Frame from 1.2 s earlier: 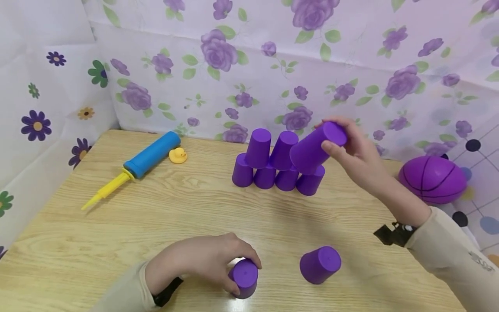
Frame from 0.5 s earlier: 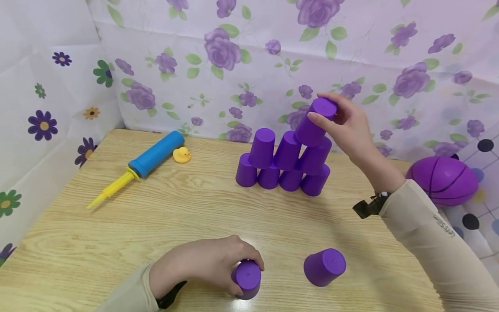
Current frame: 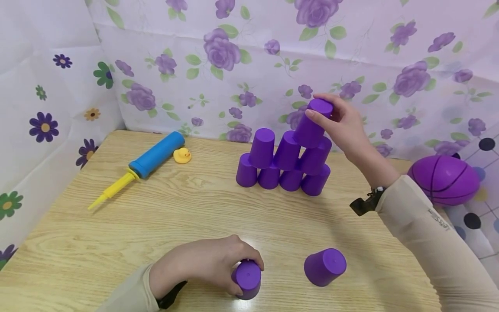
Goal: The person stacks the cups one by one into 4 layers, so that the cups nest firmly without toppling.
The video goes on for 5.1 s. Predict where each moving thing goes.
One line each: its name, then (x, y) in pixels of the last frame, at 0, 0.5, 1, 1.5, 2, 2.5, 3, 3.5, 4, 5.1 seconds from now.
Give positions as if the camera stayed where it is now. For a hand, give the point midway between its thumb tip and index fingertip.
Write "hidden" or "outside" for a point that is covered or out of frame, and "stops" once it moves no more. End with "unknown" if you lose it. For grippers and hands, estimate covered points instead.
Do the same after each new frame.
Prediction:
purple plastic cup: (247, 280) (247, 280) (248, 280) (248, 281) (248, 281) (248, 272) (240, 261) (242, 235) (244, 195) (269, 111)
left hand: (248, 280) (248, 280) (248, 280) (249, 280) (249, 281) (249, 270) (240, 258) (236, 230) (237, 192) (263, 98)
right hand: (306, 106) (306, 104) (312, 105) (330, 114) (335, 151) (322, 205) (329, 242) (328, 255) (320, 260) (319, 262)

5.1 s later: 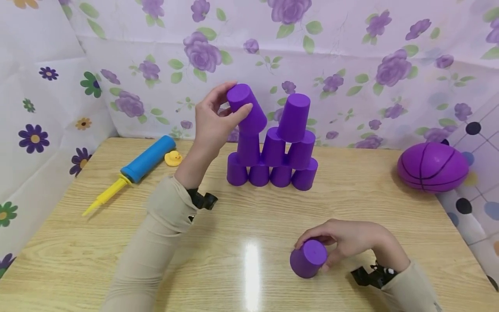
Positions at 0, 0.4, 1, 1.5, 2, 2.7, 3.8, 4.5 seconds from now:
purple plastic cup: (247, 109) (259, 113) (263, 114) stops
purple plastic cup: (309, 259) (309, 259) (309, 258) (307, 259) (307, 254) (308, 197) (294, 72) (287, 73)
left hand: (240, 96) (255, 99) (262, 100) (263, 102) (264, 105) stops
right hand: (305, 255) (306, 255) (306, 255) (304, 255) (305, 251) (305, 192) (289, 59) (279, 60)

